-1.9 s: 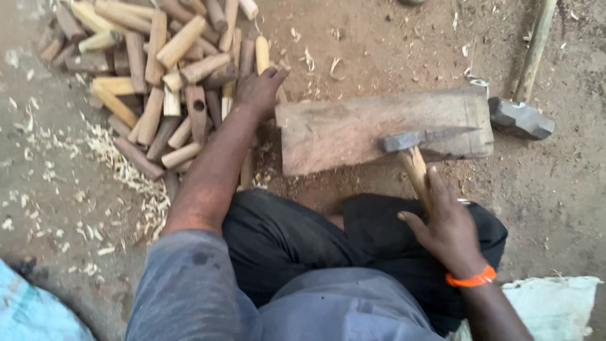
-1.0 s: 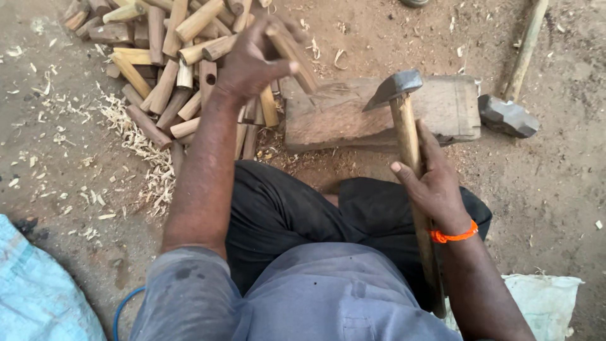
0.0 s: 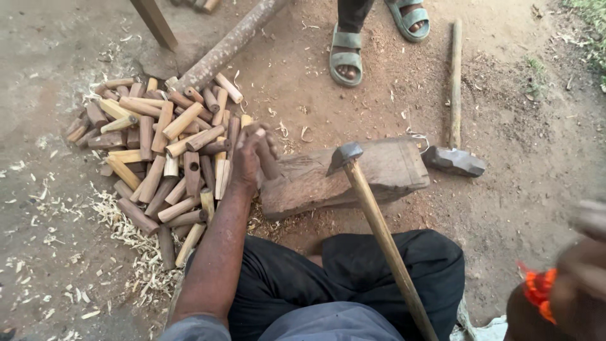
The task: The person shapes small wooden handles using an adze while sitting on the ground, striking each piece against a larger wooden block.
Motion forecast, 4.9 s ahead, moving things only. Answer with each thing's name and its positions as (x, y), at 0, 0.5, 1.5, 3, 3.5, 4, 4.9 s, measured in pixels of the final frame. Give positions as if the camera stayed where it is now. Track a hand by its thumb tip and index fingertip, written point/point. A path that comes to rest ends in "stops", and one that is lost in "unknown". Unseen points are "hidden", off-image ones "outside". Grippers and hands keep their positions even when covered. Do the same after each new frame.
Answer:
adze with wooden shaft: (374, 216) (370, 196) (518, 231) (445, 150) (492, 205) (515, 207) (421, 157)
tan and brown wooden handle: (265, 156) (308, 138) (319, 138) stops
left hand: (265, 132)/(267, 127) (303, 103)/(302, 106) (320, 122)/(309, 112) (317, 114)/(314, 112) (317, 116)/(314, 112) (315, 115)/(313, 111) (313, 109)/(310, 106)
right hand: (391, 180)/(419, 122) (366, 222)/(370, 180) (432, 221)/(434, 172) (399, 212)/(402, 174) (406, 221)/(410, 169) (449, 215)/(454, 181) (428, 223)/(428, 176)

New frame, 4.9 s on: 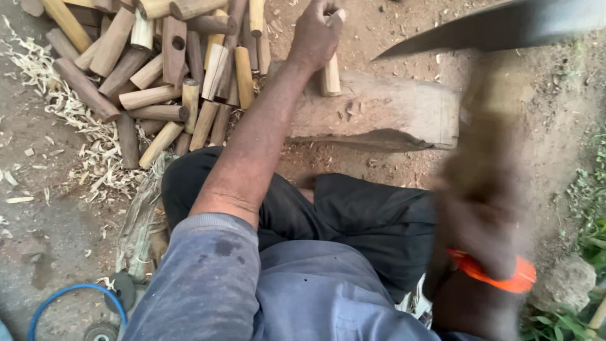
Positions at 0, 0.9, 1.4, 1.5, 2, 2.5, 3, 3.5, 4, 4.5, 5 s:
adze with wooden shaft: (488, 128) (412, 125) (398, 130) (443, 121) (381, 130) (520, 154) (487, 146) (546, 152) (541, 153) (405, 159) (568, 197)
left hand: (344, 15)/(339, 10) (339, 12)/(332, 0) (337, 6)/(336, 5) (335, 3)/outside (332, 5)/(330, 8) (351, 16)/(345, 7) (352, 20)/(341, 6) (358, 28)/(346, 11) (353, 20)/(345, 6) (354, 25)/(345, 15) (354, 24)/(337, 13)
right hand: (446, 195)/(488, 151) (391, 178)/(420, 125) (384, 180)/(404, 141) (414, 176)/(450, 134) (383, 180)/(397, 130) (444, 194)/(471, 155) (412, 189)/(432, 151) (470, 205)/(511, 172) (466, 200)/(489, 186) (390, 194)/(419, 143) (489, 216)/(528, 199)

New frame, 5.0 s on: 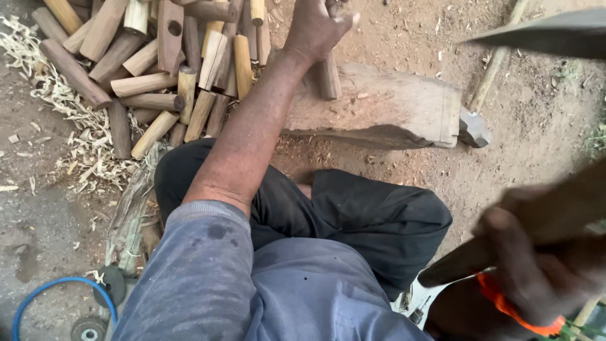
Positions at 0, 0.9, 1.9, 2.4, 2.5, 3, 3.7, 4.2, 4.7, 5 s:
adze with wooden shaft: (568, 199) (443, 128) (375, 133) (419, 122) (417, 123) (419, 117) (404, 128) (401, 145) (395, 142) (479, 142)
tan and brown wooden handle: (326, 59) (326, 56) (308, 57) (214, 62) (140, 95) (52, 173) stops
reddish-brown wooden handle: (76, 74) (76, 74) (76, 74) (76, 74) (76, 74) (48, 37) (131, 74) (349, 81) (346, 64) (347, 64)
left hand: (356, 19)/(340, 7) (351, 12)/outside (333, 20)/(328, 5) (209, 66)/(191, 59) (133, 95)/(125, 86) (94, 50)/(60, 51) (164, 91)/(139, 35) (347, 79)/(351, 36) (342, 13)/(349, 30) (349, 29)/(352, 35)
right hand: (489, 216)/(530, 201) (409, 191)/(447, 136) (370, 182)/(389, 131) (397, 159)/(437, 112) (395, 160)/(435, 113) (393, 155)/(433, 107) (389, 158)/(423, 110) (393, 173)/(421, 126) (403, 181)/(435, 132) (429, 176)/(511, 113)

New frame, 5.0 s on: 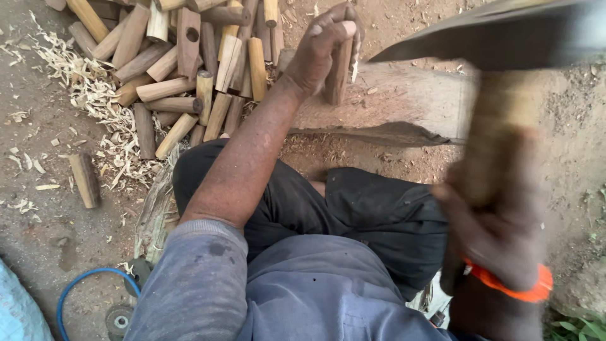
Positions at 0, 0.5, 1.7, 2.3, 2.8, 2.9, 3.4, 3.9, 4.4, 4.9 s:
adze with wooden shaft: (492, 142) (415, 145) (394, 143) (399, 142) (401, 152) (397, 153) (398, 150) (391, 129) (389, 129) (409, 127)
reddish-brown wooden handle: (339, 66) (346, 72) hidden (312, 70) (311, 65) (313, 67) (323, 69) (326, 73) stops
large wooden block: (377, 102) (377, 102) (356, 86) (347, 91) stops
left hand: (349, 30)/(354, 36) (359, 30)/(365, 46) outside/(325, 12) outside/(331, 22) outside/(332, 26) outside/(334, 28) (331, 13)/(345, 31) (342, 31)/(348, 42) (341, 33)/(347, 43) (338, 34)/(345, 47)
right hand: (425, 180)/(506, 109) (405, 187)/(435, 127) (464, 84)/(440, 75) (386, 179)/(405, 130) (381, 189)/(419, 143) (379, 188)/(417, 141) (383, 183)/(412, 128) (385, 170)/(407, 111) (385, 170)/(408, 111) (392, 177)/(408, 126)

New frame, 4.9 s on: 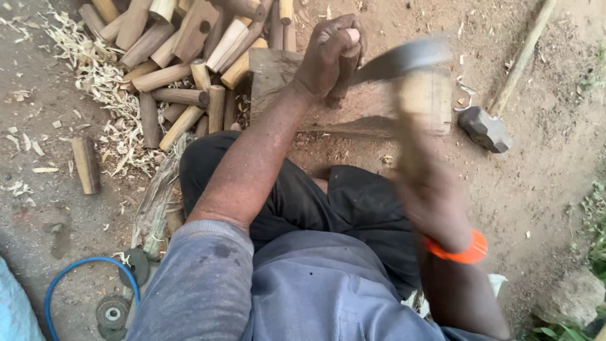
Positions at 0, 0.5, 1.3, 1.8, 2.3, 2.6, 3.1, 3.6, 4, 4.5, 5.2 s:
adze with wooden shaft: (417, 133) (397, 137) (463, 147) (395, 153) (472, 138) (474, 133) (478, 132) (472, 133) (400, 147) (459, 142) (546, 150)
reddish-brown wooden handle: (344, 73) (347, 69) (342, 67) (335, 65) (338, 72) (339, 71) (338, 68) (333, 64) (341, 69) (339, 73) (339, 75)
left hand: (353, 36)/(358, 50) (353, 30)/(355, 45) (343, 26)/(350, 38) (334, 6)/(355, 31) (347, 36)/(354, 43) (349, 37)/(354, 48) (347, 33)/(353, 46) (338, 24)/(347, 35) (339, 17)/(353, 36) (350, 33)/(358, 43) (349, 37)/(357, 46)
right hand: (402, 180)/(424, 130) (390, 179)/(413, 122) (411, 185)/(466, 130) (381, 182)/(406, 130) (420, 180)/(470, 126) (432, 183)/(488, 129) (428, 188)/(472, 141) (414, 178)/(443, 130) (382, 175)/(401, 119) (422, 187)/(471, 133) (426, 186)/(470, 143)

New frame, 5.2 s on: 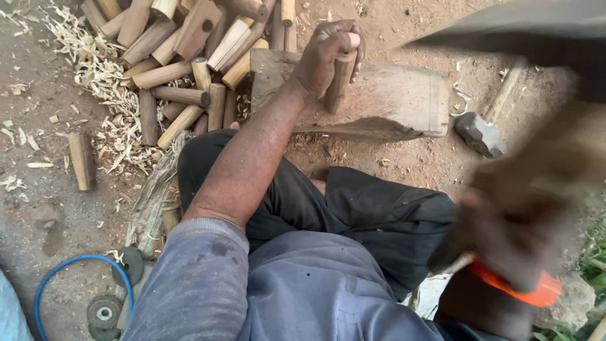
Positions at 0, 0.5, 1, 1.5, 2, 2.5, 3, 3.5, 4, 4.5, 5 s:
adze with wooden shaft: (540, 156) (562, 172) (502, 168) (403, 156) (478, 156) (481, 159) (509, 168) (455, 154) (401, 153) (411, 135) (408, 134)
reddish-brown wooden handle: (340, 79) (341, 75) (339, 76) (329, 72) (341, 76) (342, 77) (342, 75) (337, 74) (345, 79) stops
left hand: (350, 42)/(359, 51) (351, 41)/(358, 50) (349, 38)/(357, 47) (329, 9)/(348, 33) (354, 41)/(358, 49) (354, 42)/(356, 53) (355, 38)/(357, 49) (349, 34)/(353, 44) (363, 45)/(366, 47) (361, 48)/(366, 55) (362, 46)/(367, 55)
right hand: (425, 190)/(470, 148) (425, 193)/(463, 165) (418, 187)/(487, 137) (391, 180)/(415, 130) (415, 184)/(479, 124) (412, 187)/(445, 142) (422, 195)/(445, 158) (403, 183)/(438, 137) (388, 177)/(414, 124) (411, 177)/(452, 119) (403, 177)/(426, 121)

